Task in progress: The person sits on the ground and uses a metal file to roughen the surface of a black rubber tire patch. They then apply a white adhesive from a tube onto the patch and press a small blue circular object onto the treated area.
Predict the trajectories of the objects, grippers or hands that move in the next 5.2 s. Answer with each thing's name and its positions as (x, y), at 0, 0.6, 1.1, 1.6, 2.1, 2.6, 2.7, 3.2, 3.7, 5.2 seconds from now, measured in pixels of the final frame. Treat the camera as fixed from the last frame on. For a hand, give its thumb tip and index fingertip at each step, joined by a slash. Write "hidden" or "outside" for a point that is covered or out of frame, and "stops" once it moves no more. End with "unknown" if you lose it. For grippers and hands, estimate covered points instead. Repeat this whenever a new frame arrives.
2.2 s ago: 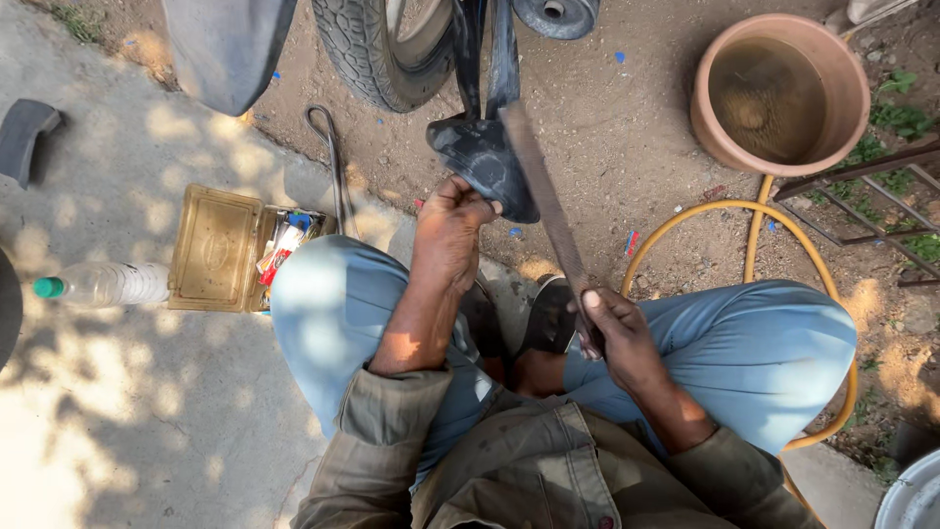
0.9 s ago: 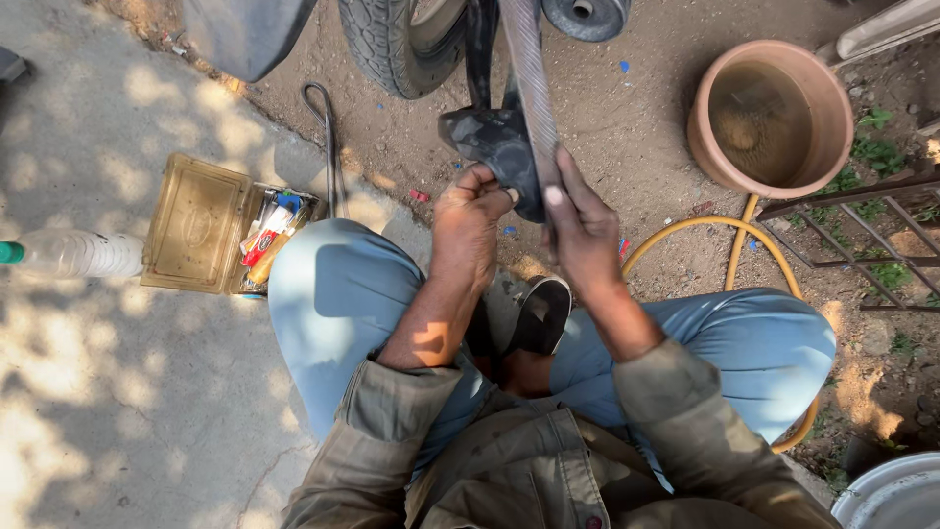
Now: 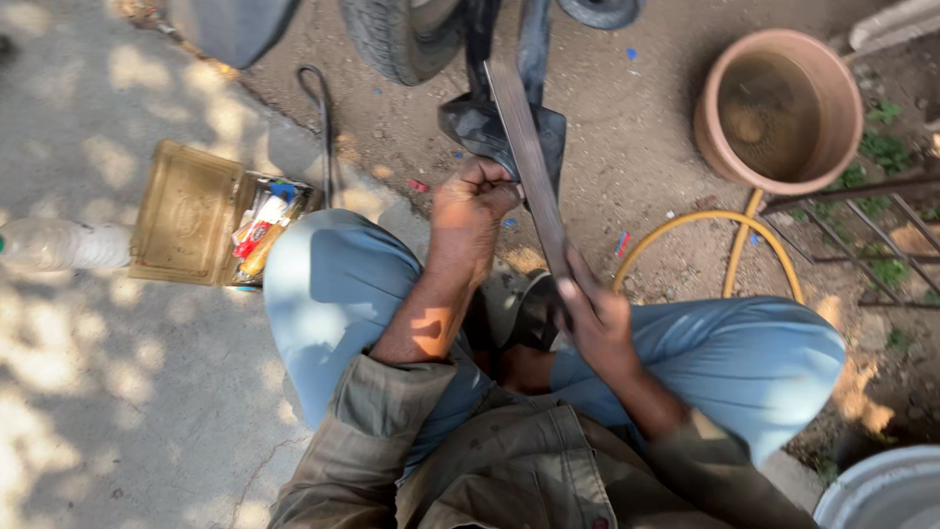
long metal file: (533, 182) (534, 156) (549, 220) (564, 234) (559, 202) (554, 127) (551, 223) (564, 154) (555, 104) (532, 132)
black rubber inner tube: (492, 135) (499, 132) (498, 138) (499, 140) (497, 140) (507, 144) (488, 142) (507, 146) (503, 157) (489, 150)
right hand: (568, 284)/(573, 245) (560, 276)/(568, 239) (571, 311)/(576, 274) (593, 312)/(596, 276) (584, 293)/(590, 255) (578, 243)/(585, 205) (587, 303)/(592, 262) (583, 261)/(593, 223) (567, 212)/(576, 175) (548, 242)/(561, 205)

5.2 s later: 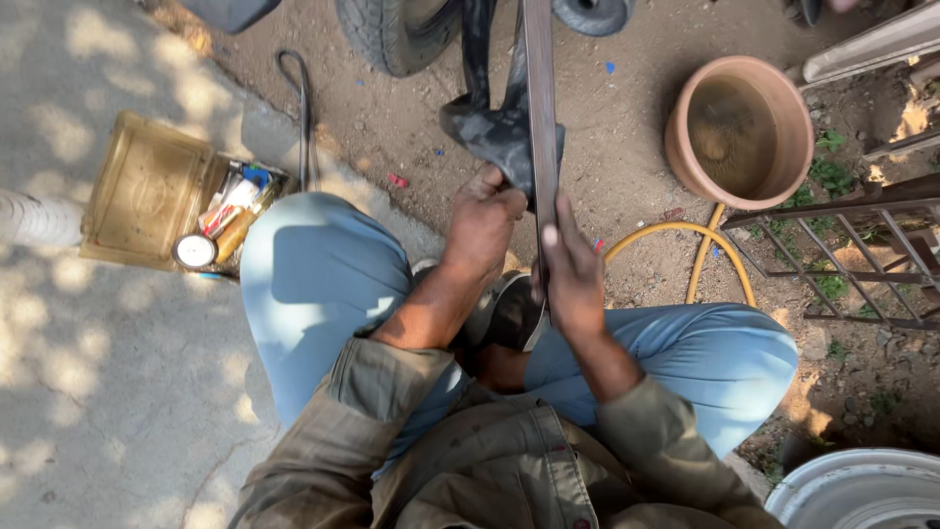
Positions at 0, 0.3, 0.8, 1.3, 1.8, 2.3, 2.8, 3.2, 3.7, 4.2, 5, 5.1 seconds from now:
long metal file: (542, 125) (563, 168) (538, 114) (550, 144) (549, 205) (554, 223) (561, 229) (560, 96) (514, 45) (524, 100) (612, 127) (616, 123)
black rubber inner tube: (499, 140) (503, 135) (500, 131) (506, 130) (501, 126) (491, 128) (499, 125) (512, 134) (489, 133) (505, 138) (539, 163) (540, 162)
left hand: (523, 196)/(532, 172) (519, 192)/(524, 172) (520, 185)/(517, 164) (527, 193)/(522, 178) (523, 185)/(522, 165) (511, 182)/(510, 162) (521, 181)/(517, 163) (529, 181)/(525, 167) (509, 193)/(510, 177) (514, 195)/(516, 180) (514, 160)/(543, 188) (518, 159)/(544, 177)
right hand: (551, 236)/(565, 200) (586, 262)/(595, 227) (559, 220)/(566, 184) (562, 258)/(574, 221) (566, 300)/(572, 261) (579, 300)/(583, 264) (588, 308)/(592, 271) (567, 215)/(580, 175) (546, 196)/(561, 155) (550, 225)/(558, 186) (583, 207)/(581, 203) (583, 213)/(586, 211)

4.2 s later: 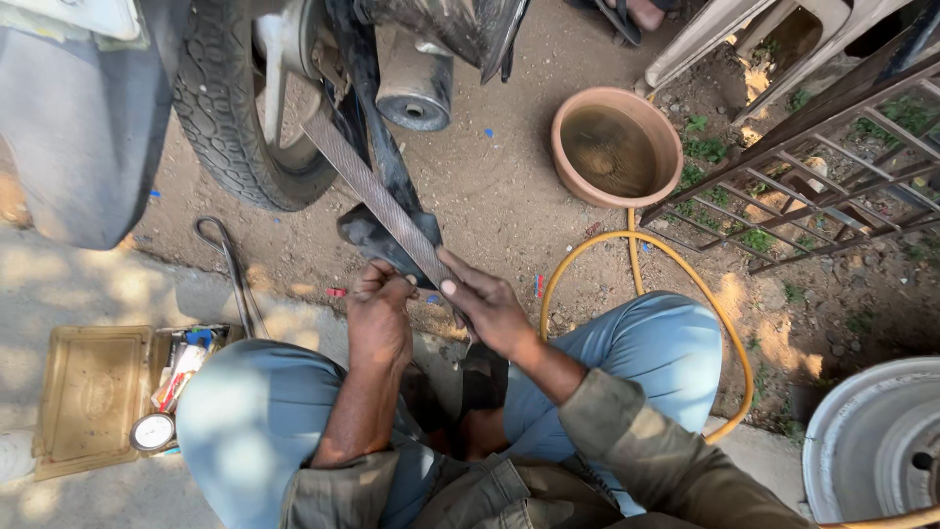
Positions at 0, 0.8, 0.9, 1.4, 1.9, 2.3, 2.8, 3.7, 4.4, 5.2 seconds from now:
long metal file: (382, 203) (460, 195) (462, 190) (434, 192) (451, 262) (380, 209) (395, 224) (451, 288) (447, 289) (404, 183)
black rubber inner tube: (379, 238) (413, 248) (413, 248) (402, 249) (366, 241) (369, 245) (373, 240) (368, 248) (373, 245) (384, 241)
left hand: (409, 280)/(404, 268) (385, 258)/(424, 267) (385, 257)/(419, 259) (388, 262)/(401, 257) (401, 281)/(384, 252) (403, 283)/(399, 261) (404, 282)/(401, 261) (400, 292)/(395, 259) (407, 285)/(399, 260) (409, 288)/(407, 259)
right hand: (449, 292)/(445, 256) (467, 267)/(466, 264) (470, 271)/(473, 268) (448, 270)/(455, 267) (510, 325)/(502, 289) (439, 286)/(439, 250) (445, 311)/(445, 269) (503, 353)/(495, 316) (490, 354)/(485, 316) (448, 266)/(449, 227)

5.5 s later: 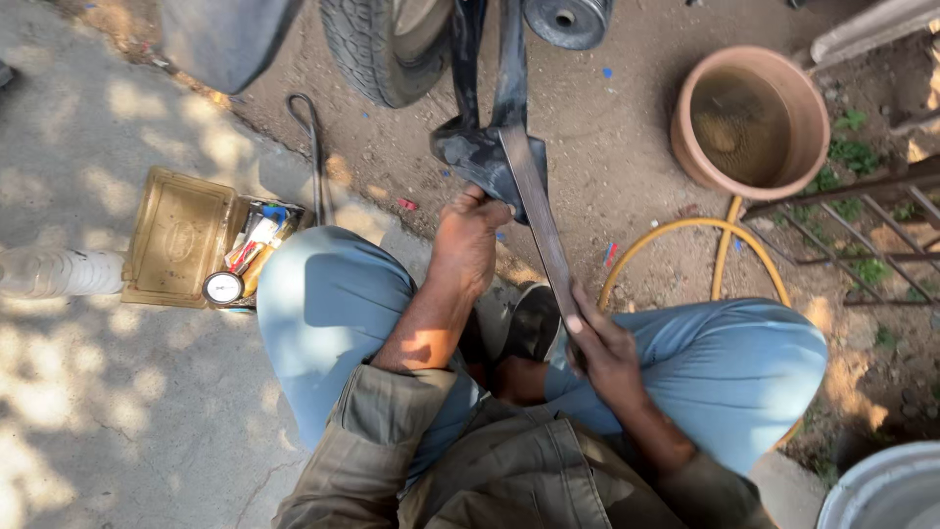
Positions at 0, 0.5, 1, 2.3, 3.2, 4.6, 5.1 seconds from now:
long metal file: (542, 228) (590, 229) (819, 152) (536, 207) (485, 148) (819, 120) (578, 207)
left hand: (506, 213)/(506, 189) (503, 189)/(502, 177) (460, 168)/(481, 175) (478, 175)/(487, 194) (475, 176)/(490, 190) (492, 195)/(482, 175) (498, 200)/(486, 171)
right hand: (570, 304)/(574, 268) (597, 273)/(585, 271) (768, 223)/(709, 202) (555, 305)/(563, 261) (518, 253)/(530, 209) (707, 223)/(690, 192) (613, 285)/(587, 275)

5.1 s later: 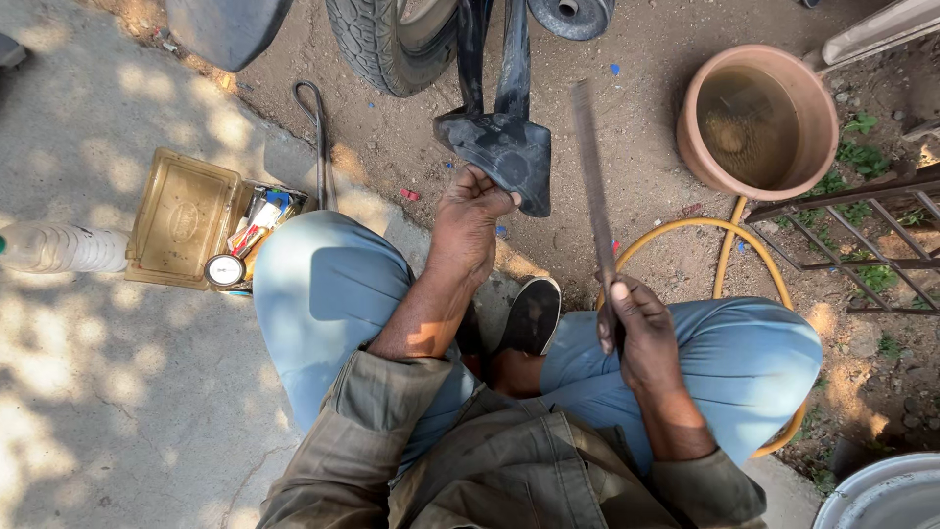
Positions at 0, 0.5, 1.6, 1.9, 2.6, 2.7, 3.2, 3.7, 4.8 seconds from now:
long metal file: (596, 206) (547, 200) (549, 216) (562, 117) (559, 118) (500, 128) (477, 159) (319, 127) (340, 339)
black rubber inner tube: (501, 150) (493, 148) (479, 148) (506, 152) (511, 158) (493, 148) (521, 172) (479, 167) (454, 155)
red and white adhesive tube: (256, 228) (256, 228) (256, 228) (256, 228) (256, 228) (256, 228) (256, 228) (256, 228) (237, 263)
left hand: (516, 196)/(506, 166) (525, 199)/(521, 180) (522, 203)/(520, 185) (526, 199)/(525, 184) (513, 197)/(512, 181) (497, 175)/(505, 181) (489, 160)/(517, 186) (251, 156)/(252, 150) (280, 219)/(264, 210)
right hand: (629, 285)/(603, 275) (564, 288)/(570, 251) (572, 290)/(576, 255) (575, 215)/(587, 180) (580, 213)/(582, 202) (549, 237)/(553, 228) (570, 155)/(549, 154) (535, 131)/(521, 129) (531, 166)/(521, 167)

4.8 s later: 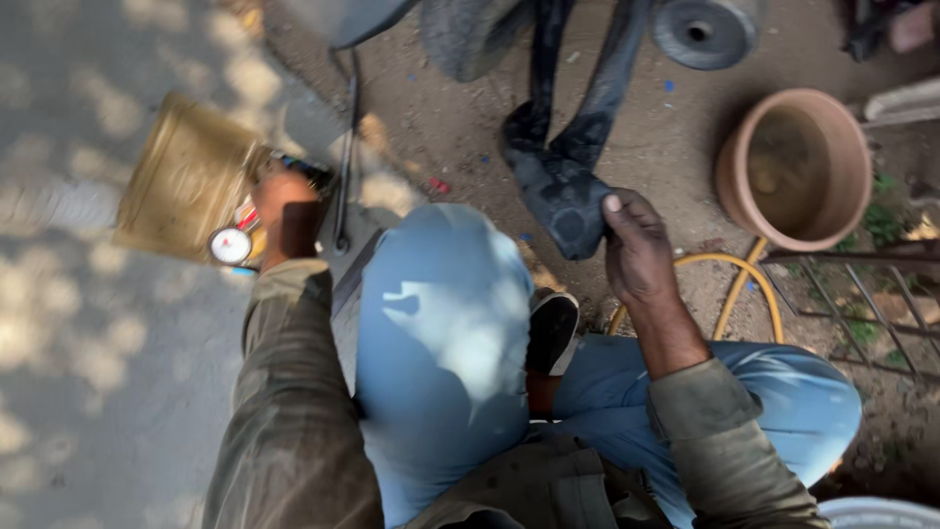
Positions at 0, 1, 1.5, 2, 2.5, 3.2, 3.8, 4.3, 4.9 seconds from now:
black rubber inner tube: (558, 184) (666, 221) (605, 217) (605, 217) (605, 217) (605, 217) (605, 217) (605, 217) (588, 205)
red and white adhesive tube: (250, 217) (500, 234) (584, 243) (609, 229) (639, 178) (602, 186) (572, 197) (572, 193) (577, 236)
left hand: (306, 181)/(291, 167) (477, 212)/(481, 192) (590, 227)/(592, 204) (636, 269)/(612, 218) (541, 187)/(565, 196) (528, 181)/(548, 190) (508, 170)/(527, 197) (506, 168)/(518, 205) (534, 177)/(547, 206)
right hand: (613, 200)/(600, 197) (667, 184)/(639, 174) (644, 231)/(645, 208) (633, 240)/(643, 230) (754, 181)/(745, 191) (710, 197)/(702, 204) (664, 246)/(686, 226) (651, 234)/(665, 217) (591, 214)/(569, 234)

